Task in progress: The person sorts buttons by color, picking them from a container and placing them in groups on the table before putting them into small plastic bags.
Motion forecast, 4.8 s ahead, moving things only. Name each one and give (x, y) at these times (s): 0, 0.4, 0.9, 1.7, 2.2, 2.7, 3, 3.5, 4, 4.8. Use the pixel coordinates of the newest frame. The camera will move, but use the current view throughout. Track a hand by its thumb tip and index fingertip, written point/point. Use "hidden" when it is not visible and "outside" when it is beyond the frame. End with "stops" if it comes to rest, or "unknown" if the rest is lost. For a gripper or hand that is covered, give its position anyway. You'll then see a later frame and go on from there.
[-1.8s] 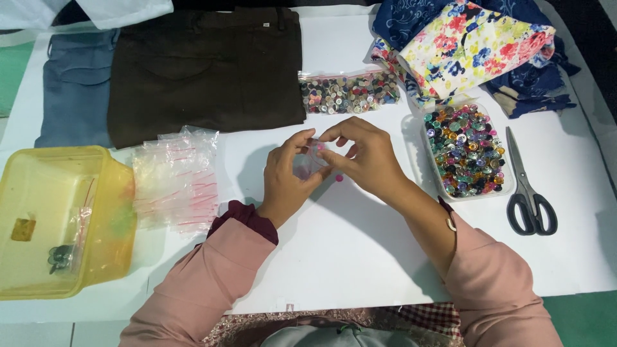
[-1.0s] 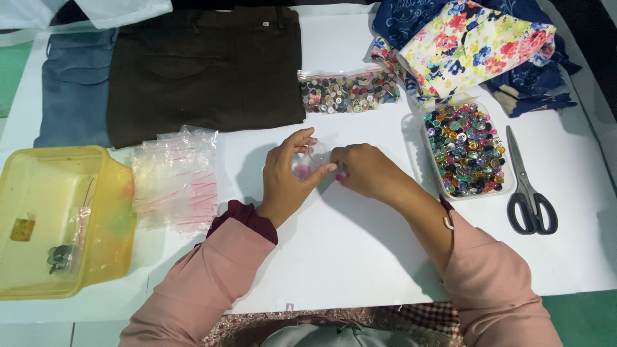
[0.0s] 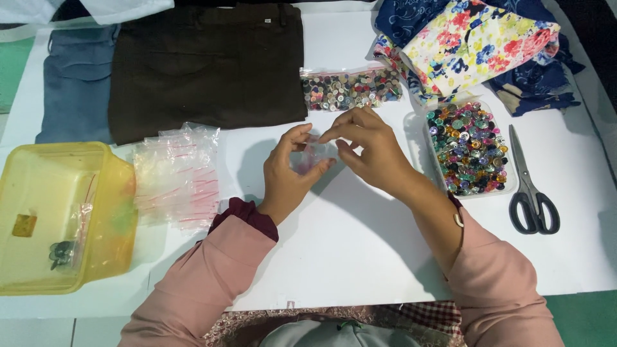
small zip bag with pink buttons: (310, 157) (307, 154) (257, 185) (48, 199) hidden hidden hidden hidden hidden hidden
left hand: (331, 161)/(309, 127) (322, 154)/(313, 136) (271, 194)/(259, 171) (61, 196)/(49, 192) (71, 214)/(49, 178) (54, 214)/(49, 172) (59, 204)/(56, 174) (55, 197)/(68, 181) (76, 206)/(80, 187) (332, 144)/(339, 122)
right hand: (339, 141)/(323, 140) (320, 152)/(317, 149) (258, 180)/(255, 151) (40, 182)/(33, 190) (78, 173)/(84, 183) (83, 184)/(82, 182) (61, 178)/(60, 181) (118, 190)/(117, 190) (69, 172)/(71, 180) (374, 154)/(365, 140)

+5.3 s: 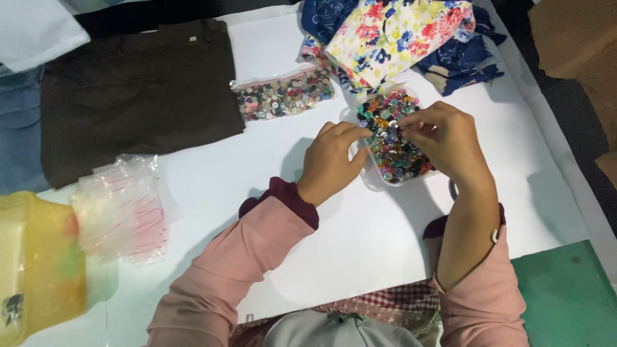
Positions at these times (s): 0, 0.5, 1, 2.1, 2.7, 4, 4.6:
gray button: hidden hidden (391, 124) (287, 160) (287, 159) (287, 159) hidden
left hand: (362, 149)/(368, 135) (376, 141)/(375, 137) (366, 138)/(366, 137) (275, 165)/(277, 158) (365, 157)/(364, 151) (379, 158)/(379, 155) (281, 162)/(278, 162)
right hand: (408, 134)/(401, 119) (400, 141)/(395, 130) (396, 127)/(392, 122) (295, 162)/(289, 158) (390, 129)/(383, 118) (389, 127)/(388, 123) (331, 134)/(327, 142)

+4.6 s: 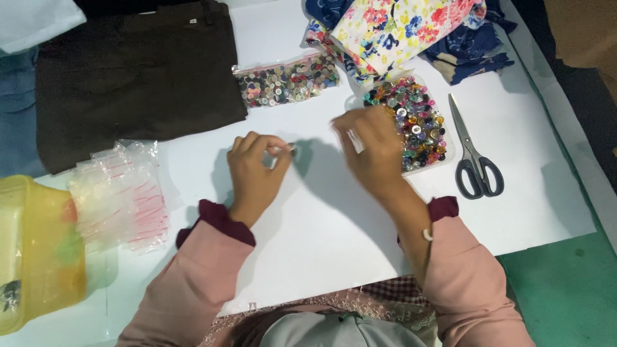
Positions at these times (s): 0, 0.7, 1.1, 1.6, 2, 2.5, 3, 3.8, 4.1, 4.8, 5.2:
gray button: (334, 123) (291, 150) (294, 153) (294, 153) (294, 153) (294, 153) (294, 153) hidden hidden hidden hidden
gray button: hidden hidden hidden hidden hidden (393, 105) (306, 123) (283, 161) stops
gray button: hidden hidden hidden hidden hidden (397, 154) (391, 120) (296, 158) stops
left hand: (286, 150)/(283, 150) (273, 157)/(271, 158) (278, 154)/(276, 152) (368, 154)/(369, 151) (385, 115)/(390, 103) (390, 107)/(388, 107) (304, 126)/(297, 125) (277, 165)/(276, 165) (276, 164)/(272, 161) (287, 157)/(285, 145) (368, 147)/(370, 135)
right hand: (339, 122)/(334, 130) (300, 153)/(295, 144) (319, 148)/(309, 136) (405, 141)/(414, 139) (405, 152)/(407, 144) (402, 153)/(403, 149) (389, 119)/(401, 118) (303, 158)/(302, 159) (306, 158)/(302, 155) (322, 148)/(319, 142) (434, 105)/(436, 95)

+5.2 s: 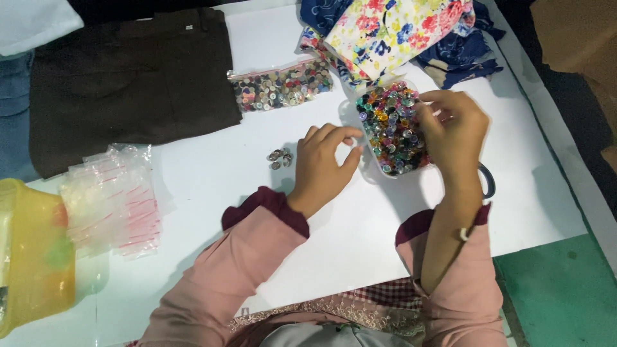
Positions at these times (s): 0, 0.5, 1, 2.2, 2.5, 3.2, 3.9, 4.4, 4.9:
gray button: hidden hidden hidden hidden (399, 125) (370, 138) (273, 167) (273, 170) (270, 174)
gray button: hidden hidden hidden hidden (421, 121) (421, 116) (294, 166) (289, 169) (289, 169)
left hand: (357, 148)/(359, 137) (391, 136)/(396, 126) (404, 130)/(401, 125) (392, 125)/(395, 122) (392, 126)/(395, 124) (369, 141)/(371, 133) (272, 173)/(271, 163) (269, 172)/(265, 164) (148, 227)/(135, 215)
right hand: (421, 106)/(422, 96) (435, 129)/(434, 121) (422, 122)/(427, 118) (430, 127)/(427, 113) (425, 126)/(428, 117) (425, 116)/(420, 113) (295, 174)/(299, 168) (301, 164)/(303, 164) (196, 213)/(195, 212)

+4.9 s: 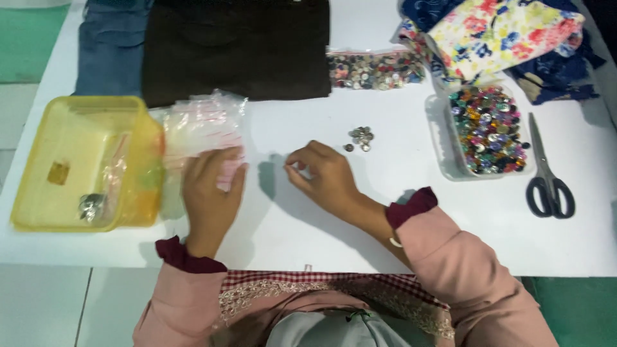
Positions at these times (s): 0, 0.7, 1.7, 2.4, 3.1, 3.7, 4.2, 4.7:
small clear zip bag: hidden (200, 171) (237, 148) (342, 113) (325, 120) (339, 129) (332, 124) (332, 123)
left hand: (244, 166)/(241, 150) (193, 181)/(169, 152) (223, 180)/(216, 166) (343, 104)/(337, 103) (332, 118)/(323, 107) (357, 139)/(347, 98) (344, 129)/(338, 100) (350, 129)/(339, 102)
right hand: (287, 164)/(287, 162) (200, 159)/(189, 154) (255, 128)/(251, 124) (342, 119)/(336, 113) (338, 109)/(337, 103) (348, 126)/(340, 121) (352, 109)/(349, 102) (369, 127)/(359, 124)

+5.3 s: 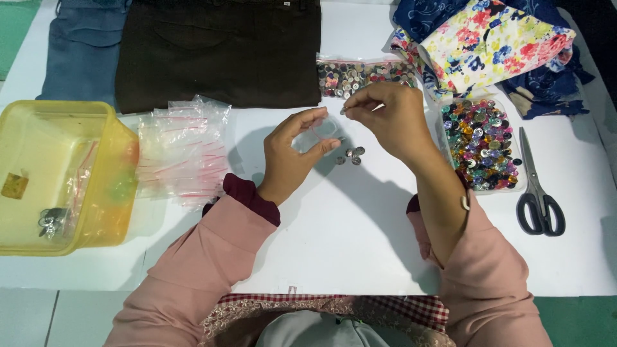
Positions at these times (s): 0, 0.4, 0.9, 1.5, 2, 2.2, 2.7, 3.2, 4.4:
right hand: (351, 114)/(348, 106) (334, 123)/(325, 116) (349, 132)/(342, 128) (358, 151)/(350, 145) (359, 129)/(355, 125) (349, 118)/(347, 112) (355, 122)/(344, 108) (363, 158)/(352, 149) (342, 115)/(339, 106)

